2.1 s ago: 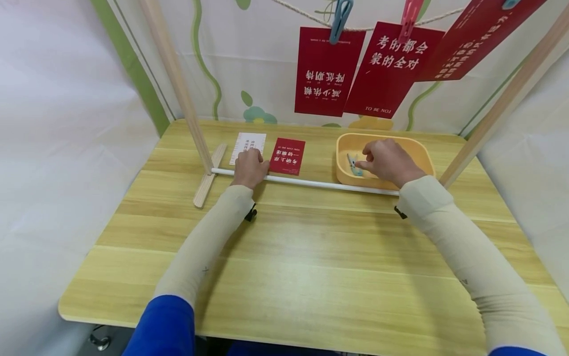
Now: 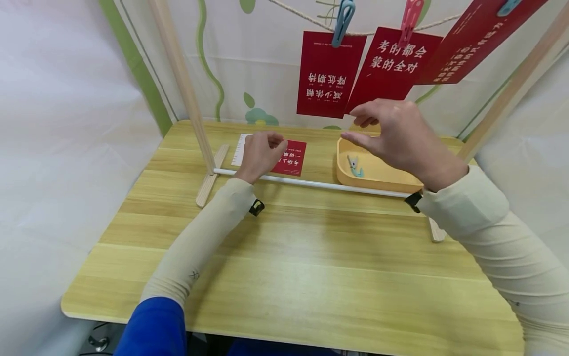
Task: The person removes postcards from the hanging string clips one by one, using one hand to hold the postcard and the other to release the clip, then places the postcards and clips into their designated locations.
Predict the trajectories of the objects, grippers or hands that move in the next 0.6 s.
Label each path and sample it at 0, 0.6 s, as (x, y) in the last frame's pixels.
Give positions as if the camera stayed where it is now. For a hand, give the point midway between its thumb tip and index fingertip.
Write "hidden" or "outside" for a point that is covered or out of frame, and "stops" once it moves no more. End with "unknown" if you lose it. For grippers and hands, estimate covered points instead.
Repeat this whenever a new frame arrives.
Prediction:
right hand: (348, 128) (358, 87)

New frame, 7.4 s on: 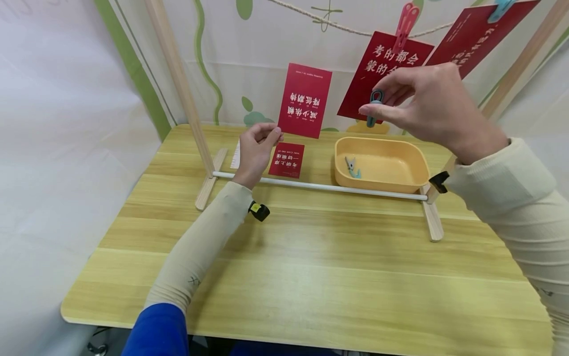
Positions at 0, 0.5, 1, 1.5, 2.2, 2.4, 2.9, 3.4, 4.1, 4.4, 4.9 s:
red postcard reading 减少依赖: (305, 101) (305, 106) (305, 111) (305, 114) (305, 125) (305, 126) (306, 136) (307, 144) (311, 154) (312, 156) (315, 158)
dark teal clothespin: (374, 108) (377, 126) (377, 138) (377, 145) (384, 149) (385, 151) (385, 154) (386, 157) (383, 166) (381, 170) (383, 172)
left hand: (279, 126) (280, 129) (281, 133) (280, 135) (284, 143) (284, 144) (289, 151) (293, 155) (299, 161) (301, 163) (303, 167)
right hand: (374, 104) (376, 124) (371, 138) (372, 145) (380, 150) (379, 152) (380, 154) (380, 158) (378, 169) (376, 173) (378, 175)

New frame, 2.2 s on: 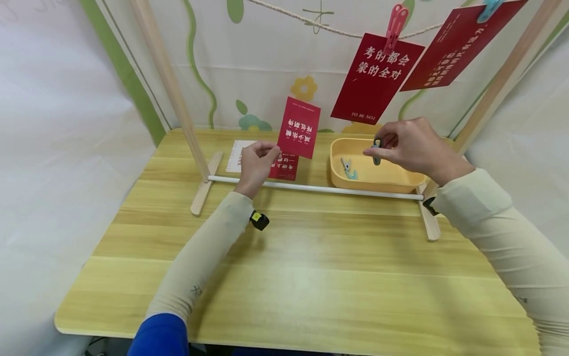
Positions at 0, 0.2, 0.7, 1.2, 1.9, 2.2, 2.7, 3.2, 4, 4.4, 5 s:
red postcard reading 减少依赖: (299, 128) (299, 128) (301, 139) (302, 146) (306, 156) (307, 158) (310, 160) (316, 164) stops
dark teal clothespin: (377, 151) (378, 153) (379, 156) (380, 158) (378, 167) (376, 171) (378, 174) (373, 172) (365, 177) stops
left hand: (279, 146) (279, 147) (284, 153) (288, 158) (294, 164) (297, 165) (298, 170) (302, 174) (302, 165) (302, 160) (303, 159)
right hand: (374, 151) (373, 153) (374, 155) (375, 159) (373, 170) (372, 174) (373, 175) (373, 179) (370, 165) (367, 156) (369, 154)

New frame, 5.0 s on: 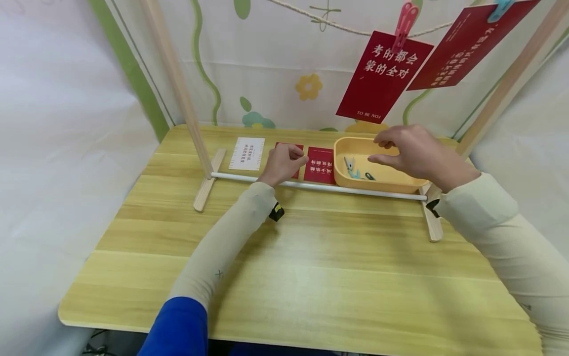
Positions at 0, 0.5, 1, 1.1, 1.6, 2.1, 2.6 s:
left hand: (307, 157) (308, 156) (315, 149) (316, 147) (324, 137) (331, 127) (337, 118)
right hand: (374, 154) (383, 148) (393, 131) (394, 128) (401, 107) (408, 93) (411, 82)

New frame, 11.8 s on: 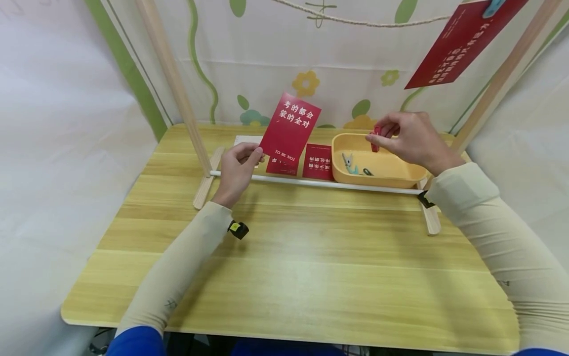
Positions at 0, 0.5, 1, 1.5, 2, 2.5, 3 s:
red postcard reading 考的都会: (290, 131) (283, 137) (276, 147) (270, 158) (267, 167) (263, 179) (259, 191)
pink clothespin: (376, 138) (376, 142) (376, 146) (377, 149) (377, 152) (376, 156) (374, 159)
left hand: (261, 148) (253, 153) (244, 159) (237, 164) (233, 169) (230, 176) (226, 186)
right hand: (374, 136) (374, 140) (374, 143) (374, 148) (375, 151) (374, 156) (373, 159)

